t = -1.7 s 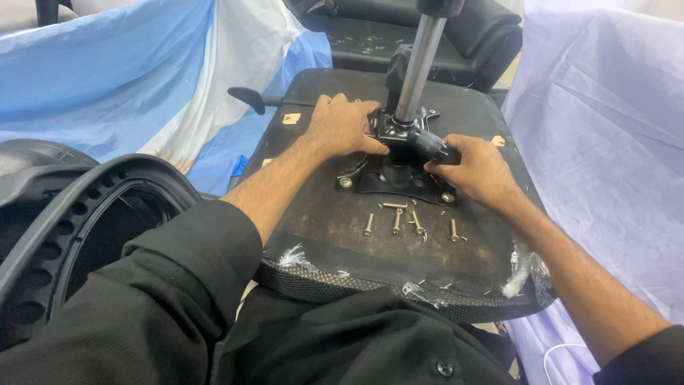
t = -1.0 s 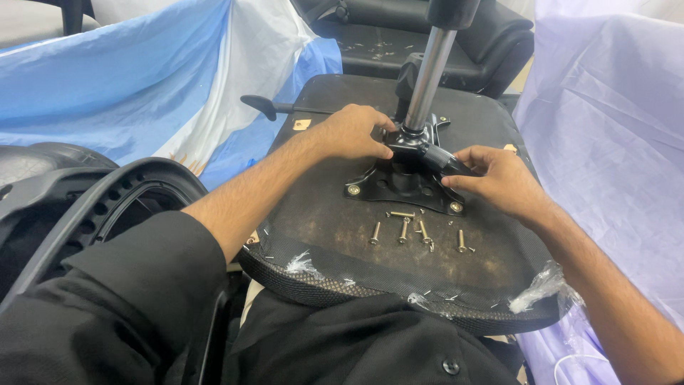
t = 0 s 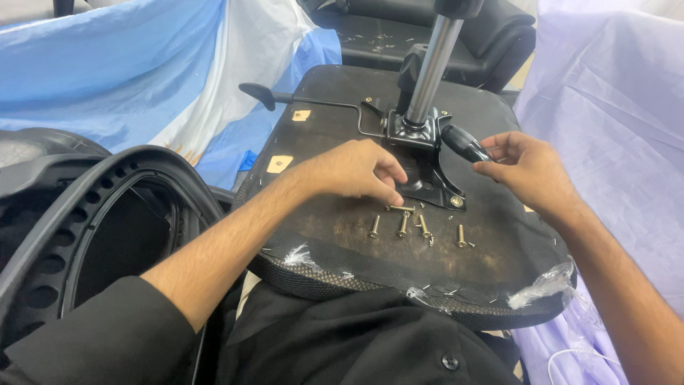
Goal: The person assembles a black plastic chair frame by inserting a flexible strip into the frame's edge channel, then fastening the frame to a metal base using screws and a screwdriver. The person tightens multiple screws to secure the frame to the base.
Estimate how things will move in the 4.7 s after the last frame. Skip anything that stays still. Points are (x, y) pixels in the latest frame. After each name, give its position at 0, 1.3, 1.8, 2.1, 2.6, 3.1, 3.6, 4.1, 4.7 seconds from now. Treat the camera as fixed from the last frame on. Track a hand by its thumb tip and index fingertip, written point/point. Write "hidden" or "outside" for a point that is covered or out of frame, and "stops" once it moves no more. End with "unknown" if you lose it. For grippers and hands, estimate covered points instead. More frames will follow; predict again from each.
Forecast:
black-handled screwdriver: (479, 156) (465, 162) stops
long brass bolt: (402, 209) (416, 190) (410, 179) hidden hidden hidden hidden hidden (410, 154)
long brass bolt: (423, 226) (420, 220) (429, 199) (446, 184) hidden hidden hidden hidden hidden
long brass bolt: (461, 235) (461, 235) (461, 235) (461, 235) (459, 233) (455, 214) (445, 177) (433, 179) (414, 155)
left hand: (395, 205)/(399, 178) (409, 193)/(409, 186) (407, 182)/(415, 179) (401, 180)/(405, 191) (410, 235)/(388, 216) (407, 217)/(378, 213) (400, 162)/(387, 174) (401, 178)/(409, 171) (419, 167)/(421, 165)
right hand: (477, 167)/(482, 148) (424, 227)/(418, 214) (435, 207)/(435, 201) (448, 186)/(437, 193) (463, 246)/(454, 227) (452, 221)/(451, 220) (451, 181)/(446, 178) (438, 180)/(436, 177) (433, 161)/(422, 157)

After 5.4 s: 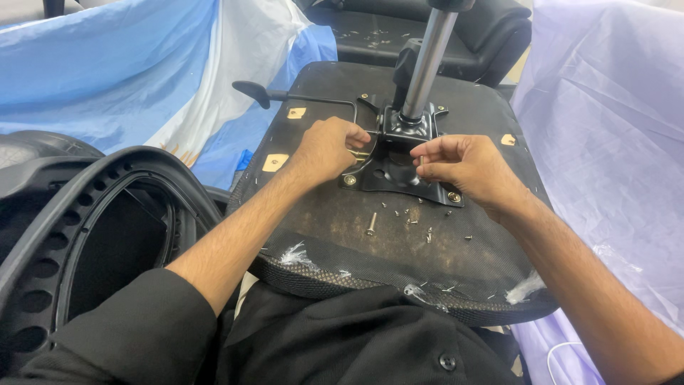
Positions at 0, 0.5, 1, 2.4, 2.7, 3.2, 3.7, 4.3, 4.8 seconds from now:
long brass bolt: (372, 224) (372, 224) (372, 224) (401, 142) (406, 133) hidden hidden hidden hidden
left hand: (350, 159)/(365, 139) (355, 164)/(363, 144) (400, 154)/(400, 142) (394, 148)/(402, 139) (392, 146)/(390, 141) (338, 143)/(336, 143) (379, 176)/(378, 162) (407, 225)/(417, 190) (413, 233)/(412, 205)
right hand: (422, 171)/(415, 156) (421, 166)/(418, 158) (421, 144)/(416, 143) (412, 148)/(405, 140) (437, 143)/(428, 133) (451, 228)/(443, 207) (466, 238)/(461, 218) (435, 203)/(421, 189) (430, 209)/(416, 197)

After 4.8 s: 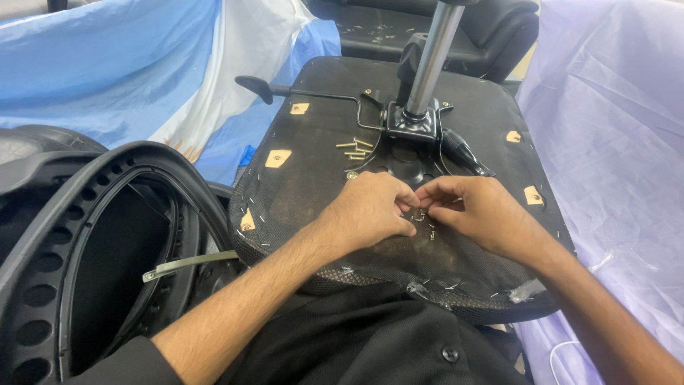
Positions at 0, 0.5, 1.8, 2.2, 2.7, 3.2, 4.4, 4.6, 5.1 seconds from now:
left hand: (414, 234)/(412, 206) (406, 214)/(405, 208) (412, 227)/(401, 198) (410, 219)/(409, 206) (408, 208)/(406, 209) (396, 204)/(397, 197) (206, 214)/(201, 211) (167, 273)/(171, 247) (156, 245)/(158, 226)
right hand: (431, 210)/(417, 198) (425, 225)/(418, 204) (513, 188)/(505, 172) (478, 212)/(478, 198) (422, 215)/(418, 203) (424, 213)/(419, 196) (259, 218)/(252, 183) (217, 229)/(210, 196) (201, 246)/(198, 219)

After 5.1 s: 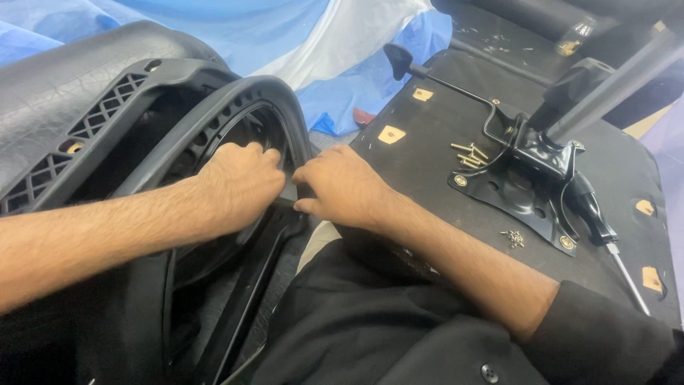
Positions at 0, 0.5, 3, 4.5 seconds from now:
black plastic chair frame: (208, 219) (208, 219) (672, 188) (631, 238)
pale flexible plastic strip: hidden (276, 279) (418, 240) (681, 299)
left hand: (256, 199)/(260, 181) (253, 164)/(243, 157) (643, 100)/(667, 30) (519, 249)/(526, 217)
right hand: (297, 210)/(297, 184) (293, 194)/(301, 194) outside outside

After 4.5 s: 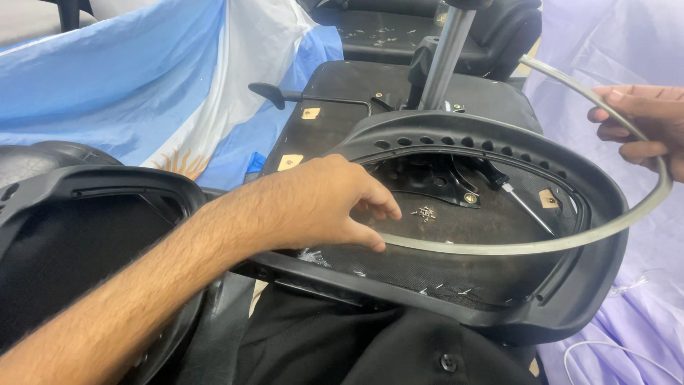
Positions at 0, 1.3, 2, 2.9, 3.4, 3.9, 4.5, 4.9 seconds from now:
pale flexible plastic strip: (582, 240) (500, 218) (441, 281) (433, 94) (450, 118) (449, 117) (454, 115) (470, 135)
pale flexible plastic strip: (203, 272) (203, 272) (201, 168) (331, 338) (332, 318) (210, 209) (155, 215) (155, 215)
left hand: (387, 252)/(399, 214) (224, 198)/(220, 185) (120, 58)/(137, 76) (496, 257)/(465, 245) (372, 319)/(332, 290) (198, 31)/(160, 61) (181, 163)/(166, 160) (305, 180)/(304, 154)
right hand: (604, 92)/(582, 104) (567, 109)/(548, 108) (480, 146)/(465, 152) (507, 106)/(496, 91) (547, 142)/(540, 132) (548, 144)/(541, 142) (566, 150)/(560, 137) (566, 175)/(574, 159)

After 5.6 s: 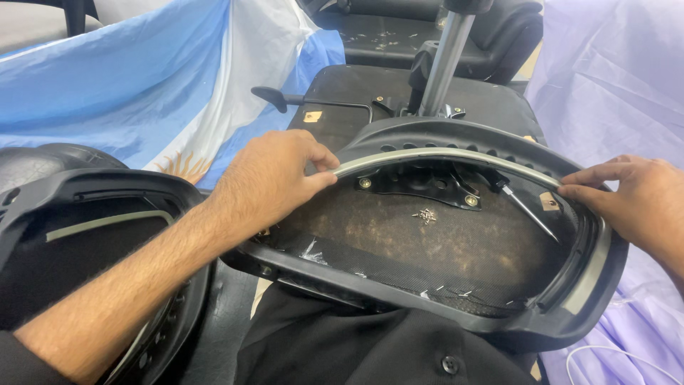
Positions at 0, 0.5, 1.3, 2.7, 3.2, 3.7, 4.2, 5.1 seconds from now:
left hand: (332, 178)/(327, 170) (317, 182)/(312, 178) (380, 169)/(385, 159) (407, 164)/(408, 154) (403, 171)/(410, 150) (402, 166)/(408, 148) (395, 171)/(408, 152) (369, 170)/(378, 165)
right hand: (564, 192)/(571, 184) (554, 189)/(555, 180) (548, 190)/(550, 181) (491, 170)/(487, 159) (490, 170)/(488, 158) (494, 170)/(488, 157) (491, 176)/(484, 160) (507, 147)/(507, 130)

